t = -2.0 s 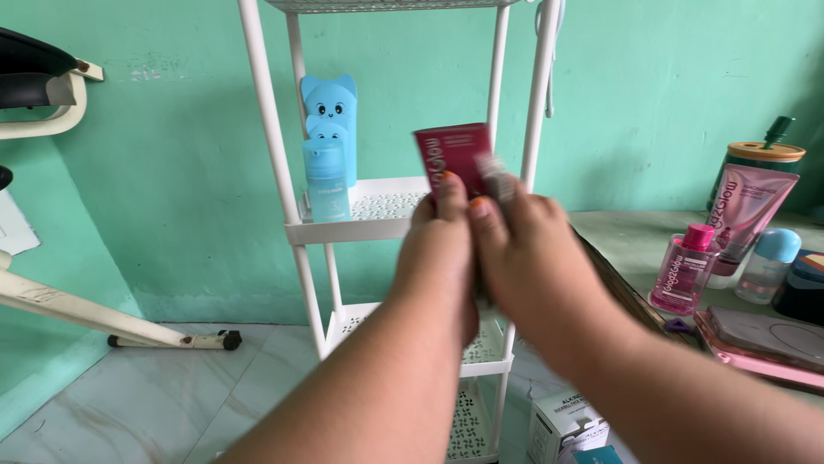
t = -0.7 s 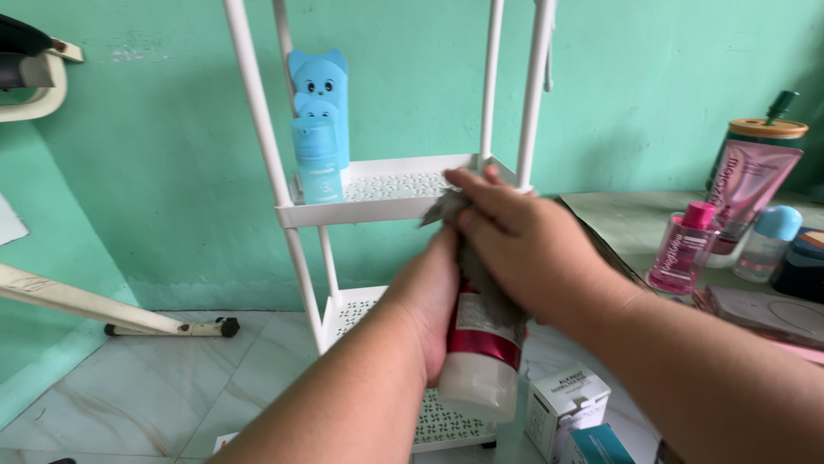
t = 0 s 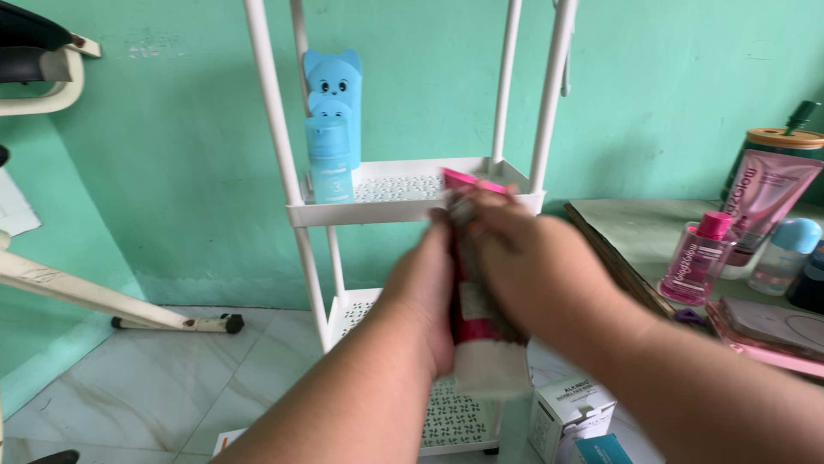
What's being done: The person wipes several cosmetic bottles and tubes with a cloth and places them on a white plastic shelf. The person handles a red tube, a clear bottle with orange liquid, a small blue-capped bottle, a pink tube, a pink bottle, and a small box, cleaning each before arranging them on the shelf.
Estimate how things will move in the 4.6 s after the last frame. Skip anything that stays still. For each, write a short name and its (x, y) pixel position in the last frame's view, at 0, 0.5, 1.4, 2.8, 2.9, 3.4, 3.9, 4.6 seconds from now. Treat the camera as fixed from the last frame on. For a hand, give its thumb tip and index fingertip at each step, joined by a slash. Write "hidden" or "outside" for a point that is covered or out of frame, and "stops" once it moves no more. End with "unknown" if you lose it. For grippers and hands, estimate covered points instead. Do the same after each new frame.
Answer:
red Glad2Glow tube: (479, 303) (498, 293) (441, 274) (426, 233) (452, 228) (449, 190) (473, 217) (506, 253)
gray cleaning cloth: (474, 258) (501, 233) (433, 267) (463, 284) (467, 259) (472, 275) (496, 249) (535, 208)
left hand: (439, 214)/(493, 232) (449, 215)/(502, 237) (385, 200)/(462, 200) (389, 175)/(418, 184) (419, 174)/(449, 190) (410, 143)/(442, 163) (447, 152)/(471, 178) (490, 187)/(508, 198)
right hand: (486, 244)/(475, 215) (489, 154)/(492, 167) (461, 257)/(455, 241) (450, 239)/(440, 256) (473, 221)/(466, 248) (457, 197)/(436, 235) (466, 175)/(466, 214) (534, 132)/(512, 152)

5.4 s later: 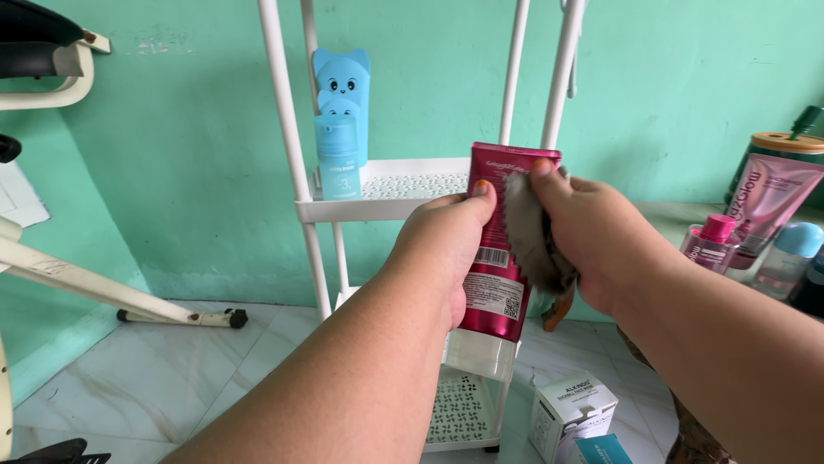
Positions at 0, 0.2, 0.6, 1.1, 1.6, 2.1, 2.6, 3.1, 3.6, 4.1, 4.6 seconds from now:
red Glad2Glow tube: (497, 258) (489, 252) (472, 189) (436, 118) (423, 102) (428, 113) (418, 102) (429, 100) (420, 101) (434, 105) (434, 105)
gray cleaning cloth: (532, 235) (513, 237) (507, 279) (519, 203) (498, 224) (498, 225) (499, 223) (499, 220) (554, 213) (735, 283) outside
left hand: (483, 179)/(502, 195) (466, 172)/(481, 194) (434, 158)/(471, 176) (474, 124)/(467, 142) (445, 128)/(419, 116) (448, 178)/(440, 165) (432, 168)/(414, 149) (439, 163)/(409, 143) (428, 158)/(399, 143) (613, 157)/(630, 120) (657, 225)/(678, 196)
right hand: (526, 157)/(505, 193) (520, 159)/(497, 203) (477, 219)/(451, 251) (509, 163)/(504, 165) (511, 238)/(489, 191) (508, 236)/(491, 185) (506, 234)/(496, 185) (503, 232)/(497, 186) (562, 225)/(551, 195) (741, 218)/(748, 226) outside

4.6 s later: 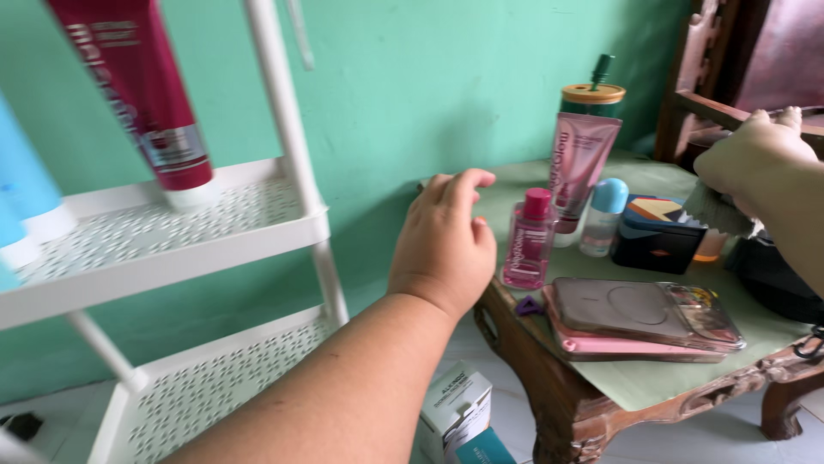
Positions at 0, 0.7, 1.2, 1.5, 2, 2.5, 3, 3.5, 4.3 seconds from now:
gray cleaning cloth: (721, 210) (716, 181) (720, 128) (552, 110) outside outside outside outside outside
clear bottle with orange liquid: (711, 242) (727, 163) (614, 193) (424, 257) (24, 337) outside outside outside outside
left hand: (474, 220)/(487, 181) (492, 213)/(506, 177) (570, 167)/(535, 152) (382, 165)/(446, 214) outside/(91, 343) outside outside/(11, 426) outside outside
right hand: (723, 177)/(742, 159) (717, 132)/(768, 97) (619, 79)/(649, 50) outside/(512, 18) outside outside outside outside outside

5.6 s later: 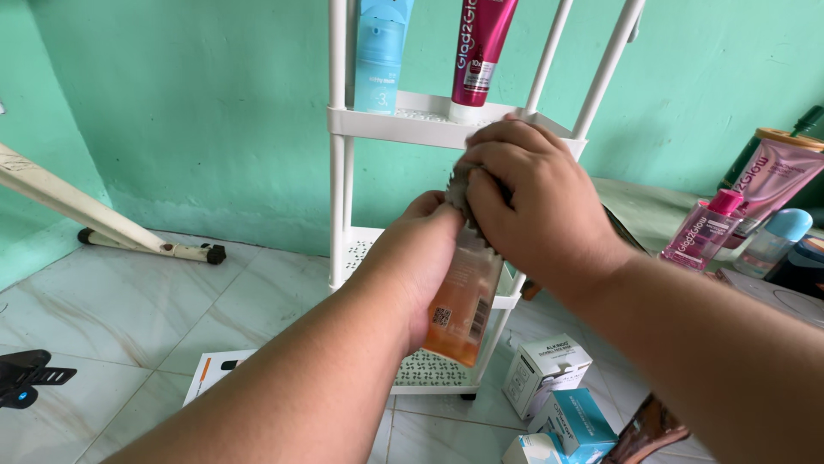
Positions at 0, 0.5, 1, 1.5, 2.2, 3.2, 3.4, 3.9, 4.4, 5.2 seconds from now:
gray cleaning cloth: (467, 200) (524, 196) (505, 211) (481, 196) (468, 327) (473, 341) (490, 315) (488, 315) (493, 301) (432, 274)
clear bottle with orange liquid: (466, 277) (481, 272) (474, 284) (472, 282) (444, 223) (414, 226) (448, 210) (439, 213) (455, 198) (430, 242)
left hand: (458, 198)/(474, 202) (477, 181)/(504, 211) (476, 203)/(480, 220) (459, 187)/(468, 216) (426, 142)/(451, 169) (373, 144)/(415, 157) (443, 166)/(434, 187) (420, 174)/(450, 191) (429, 172)/(474, 202) (410, 173)/(464, 196)
right hand: (477, 171)/(466, 161) (514, 137)/(489, 149) (500, 151)/(486, 163) (498, 137)/(483, 164) (438, 294)/(453, 284) (409, 297)/(401, 291) (437, 273)/(445, 275) (453, 258)/(438, 292) (442, 233)/(426, 275) (445, 241)/(457, 198)

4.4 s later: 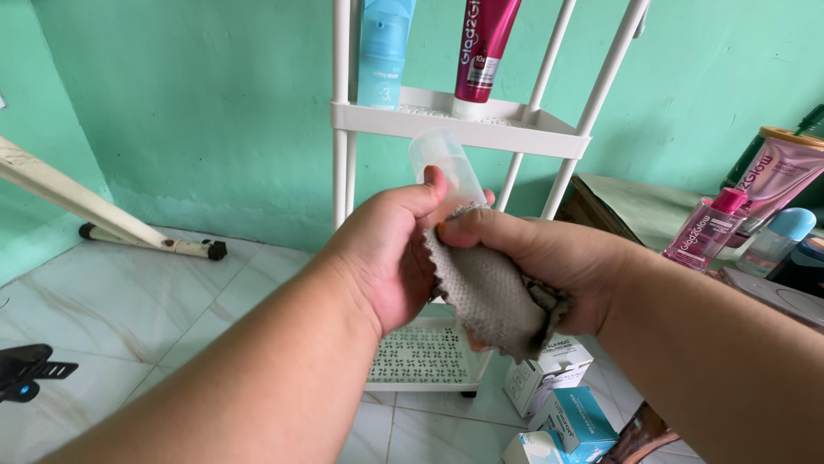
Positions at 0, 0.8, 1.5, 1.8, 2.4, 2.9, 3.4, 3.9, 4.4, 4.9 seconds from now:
gray cleaning cloth: (492, 294) (432, 269) (466, 291) (489, 273) (563, 148) (561, 193) (558, 196) (563, 195) (564, 198) (747, 219)
clear bottle with orange liquid: (453, 193) (430, 237) (436, 191) (440, 137) outside (447, 49) (438, 48) (418, 47) (430, 35) (430, 49)
left hand: (427, 169)/(473, 198) (409, 169)/(462, 192) (392, 140)/(440, 151) (396, 67)/(433, 92) outside/(529, 36) (461, 77)/(426, 63) (452, 87)/(402, 79) (450, 120)/(426, 103) (448, 101)/(434, 90) (676, 118)/(699, 103)
right hand: (441, 227)/(426, 270) (445, 237)/(456, 195) (442, 206)/(433, 256) (460, 216)/(457, 249) (532, 69)/(525, 87) (516, 145)/(522, 150) (516, 145)/(527, 152) (521, 143)/(526, 147) (542, 138)/(519, 113) (781, 153)/(779, 176)

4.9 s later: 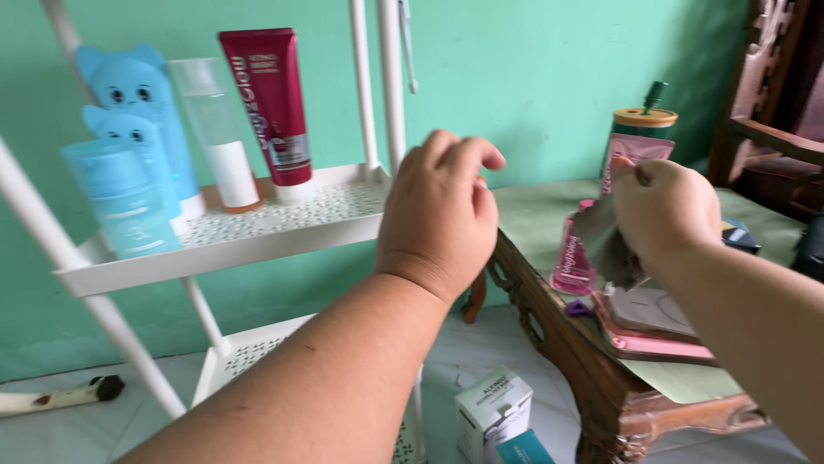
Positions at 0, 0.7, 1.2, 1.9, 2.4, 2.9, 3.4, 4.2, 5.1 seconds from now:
gray cleaning cloth: (608, 242) (697, 265) (673, 282) (569, 161) (239, 314) (209, 359) (215, 392) (329, 285) (350, 304)
small blue-capped bottle: (653, 228) (653, 228) (655, 236) (493, 193) (230, 240) (175, 243) (229, 280) (308, 334) (285, 335)
left hand: (474, 182)/(489, 164) (498, 240)/(514, 237) (504, 250)/(520, 252) (489, 189)/(491, 197) (219, 256)/(273, 249) (183, 285)/(243, 273) (176, 295)/(237, 286) (255, 292)/(304, 294) (241, 301)/(277, 306)
right hand: (615, 169)/(625, 189) (659, 229)/(648, 185) (651, 245)/(663, 211) (516, 91)/(517, 103) (225, 259)/(220, 182) (176, 288)/(154, 235) (169, 318)/(170, 259) (253, 196)/(278, 235) (271, 235)/(291, 253)

